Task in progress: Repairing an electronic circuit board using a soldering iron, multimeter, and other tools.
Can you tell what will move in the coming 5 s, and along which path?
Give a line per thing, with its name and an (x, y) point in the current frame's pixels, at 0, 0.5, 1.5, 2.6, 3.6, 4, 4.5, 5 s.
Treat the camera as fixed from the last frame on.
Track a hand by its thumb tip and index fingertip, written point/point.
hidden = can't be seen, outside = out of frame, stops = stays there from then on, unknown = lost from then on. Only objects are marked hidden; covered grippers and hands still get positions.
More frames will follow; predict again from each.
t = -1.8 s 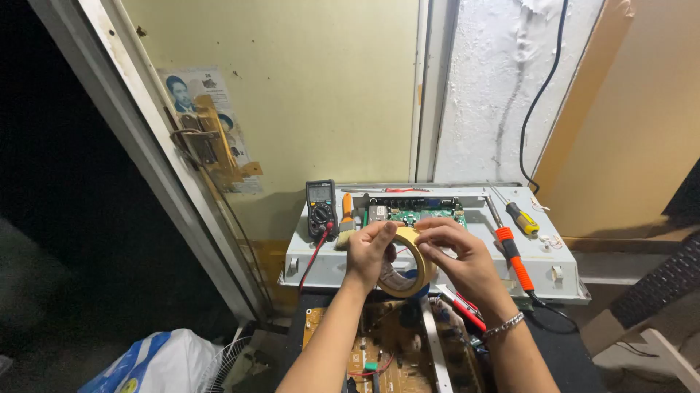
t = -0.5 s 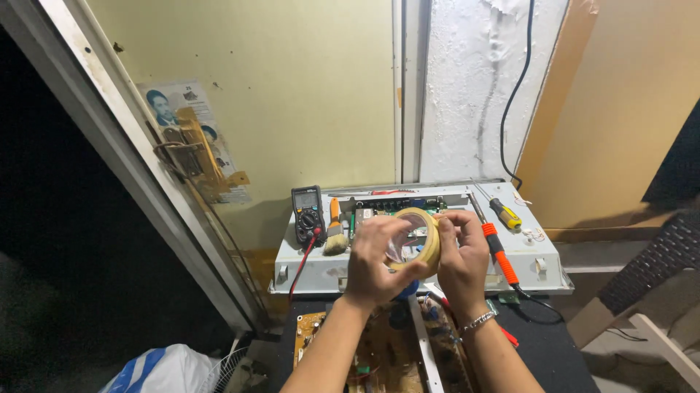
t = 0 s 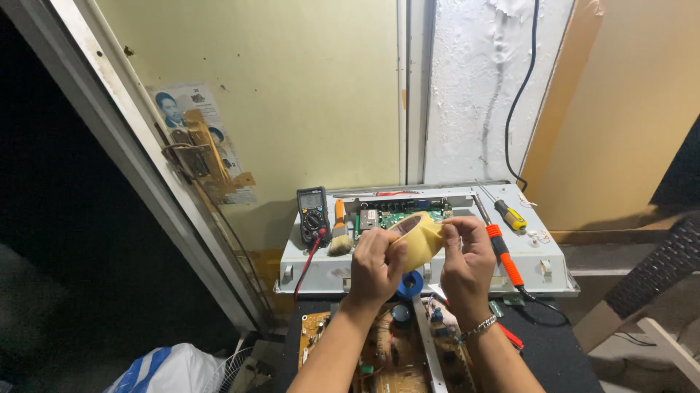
roll of yellow masking tape: (413, 240) (399, 235) (398, 221) (388, 254) (370, 337) (375, 334) stops
torn piece of masking tape: hidden (432, 235) (437, 236) (521, 259) (434, 232) (424, 248) stops
left hand: (406, 246)/(400, 249) (420, 249)/(397, 249) (435, 244)/(411, 240) (386, 246)/(381, 267) (387, 303)/(376, 304) (418, 243)/(408, 234) (415, 244)/(404, 246) (411, 243)/(406, 248)
right hand: (450, 224)/(445, 223) (446, 224)/(443, 223) (425, 235)/(432, 222) (552, 249)/(553, 254) (431, 228)/(431, 222) (434, 238)/(434, 232) (441, 238)/(441, 233) (448, 236)/(448, 233)

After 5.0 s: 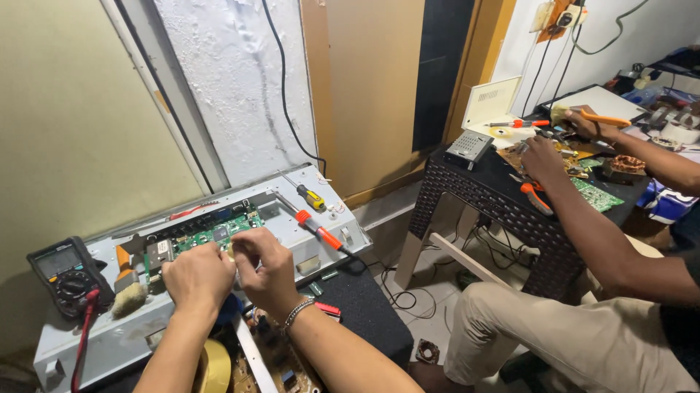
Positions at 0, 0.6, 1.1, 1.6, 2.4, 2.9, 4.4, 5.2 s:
torn piece of masking tape: (229, 254) (241, 241) (250, 234) (231, 245) (227, 242) (226, 243) (220, 244) (234, 230)
left hand: (220, 256)/(218, 262) (220, 258)/(223, 262) (213, 261)/(223, 267) (212, 266)/(220, 261) (212, 253)/(224, 258) (214, 259)/(215, 256) (209, 237)/(204, 231) (211, 247)/(212, 241)
right hand: (234, 242)/(231, 240) (250, 234)/(245, 228) (251, 224)/(249, 218) (229, 239)/(226, 231) (228, 241)/(228, 221) (228, 245)/(222, 220) (217, 234)/(210, 224) (236, 227)/(241, 227)

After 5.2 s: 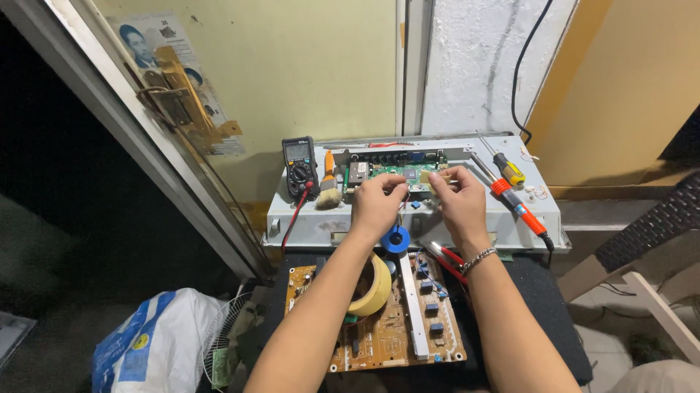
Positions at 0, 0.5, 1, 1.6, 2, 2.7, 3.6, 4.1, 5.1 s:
torn piece of masking tape: (428, 178) (415, 196) (415, 198) (416, 199) (414, 198) (414, 198) (417, 199) (415, 199) (414, 191)
left hand: (404, 186)/(405, 180) (401, 194)/(402, 183) (404, 190)/(410, 184) (405, 192)/(409, 184) (407, 192)/(408, 183) (401, 197)/(406, 195) (407, 194)/(408, 202) stops
right hand: (431, 175)/(434, 178) (417, 189)/(424, 191) (414, 189)/(419, 193) (415, 190)/(418, 194) (416, 191)/(418, 196) (418, 193)/(419, 198) (418, 192)/(420, 197) (419, 196)/(424, 194) (409, 194)/(410, 199)

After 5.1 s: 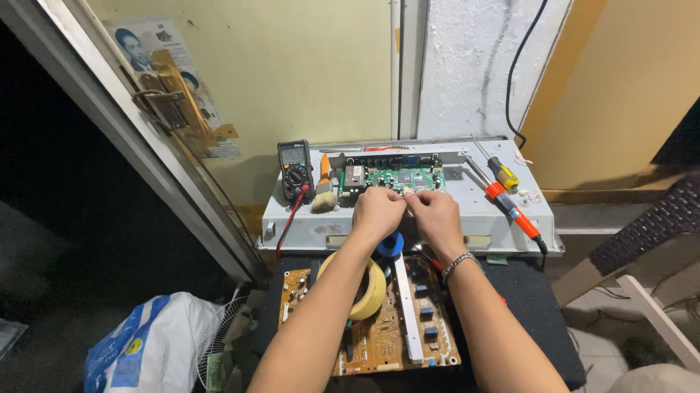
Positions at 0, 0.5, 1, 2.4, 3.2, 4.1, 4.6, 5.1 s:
thin red and yellow wires: (406, 212) (399, 211) (397, 213) (392, 216) (393, 218) (399, 212) stops
left hand: (400, 202)/(405, 200) (384, 204)/(399, 207) (391, 200)/(392, 195) (391, 204)/(391, 198) (392, 204)/(392, 198) (396, 195)/(402, 178) (400, 196)/(406, 196) (412, 196)/(408, 202)
right hand: (403, 196)/(405, 201) (400, 196)/(401, 203) (401, 196)/(401, 199) (398, 199)/(401, 202) (397, 204)/(402, 205) (406, 182)/(406, 195) (416, 199)/(413, 201) (412, 199)/(418, 195)

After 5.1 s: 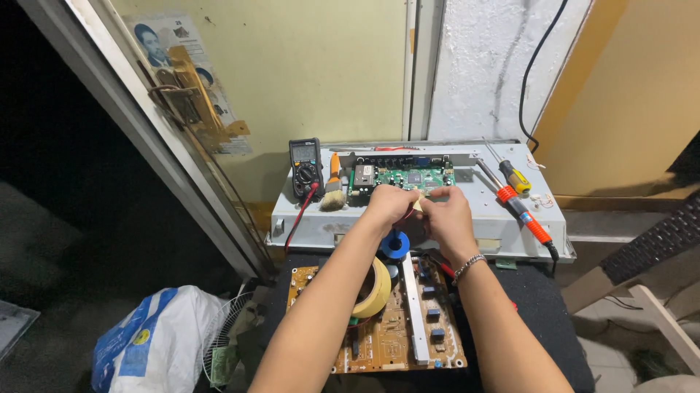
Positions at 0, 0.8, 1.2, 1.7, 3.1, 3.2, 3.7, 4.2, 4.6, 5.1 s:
left hand: (422, 197)/(418, 203) (411, 199)/(412, 199) (412, 202)/(412, 198) (413, 197)/(409, 205) (404, 199)/(403, 190) (402, 196)/(402, 189) (403, 194)/(403, 181) (399, 194)/(408, 178) (403, 196)/(411, 191) (408, 196)/(412, 190)
right hand: (422, 200)/(428, 196) (416, 200)/(411, 200) (418, 197)/(404, 200) (416, 198)/(415, 207) (411, 205)/(410, 214) (411, 206)/(410, 215) (411, 206)/(406, 212) (413, 205)/(407, 209) (413, 207)/(406, 212) (408, 198)/(413, 229)

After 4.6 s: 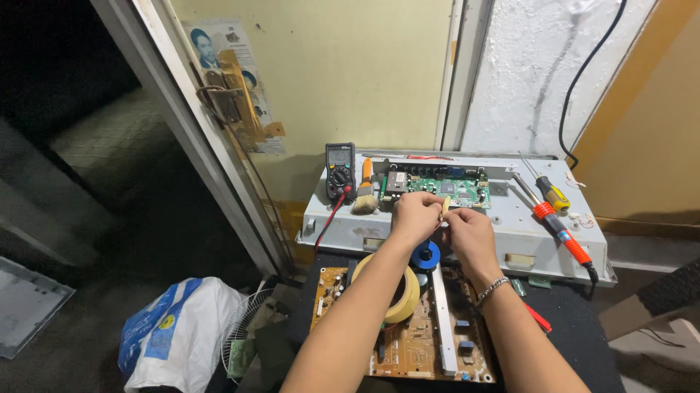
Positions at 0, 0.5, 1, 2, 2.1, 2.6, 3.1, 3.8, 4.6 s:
right hand: (445, 217)/(438, 221) (441, 207)/(445, 239) (445, 222)/(434, 233) (441, 211)/(436, 238) (443, 213)/(439, 235) (447, 213)/(455, 227) (442, 217)/(432, 226) (442, 223)/(435, 232) (447, 214)/(440, 222)

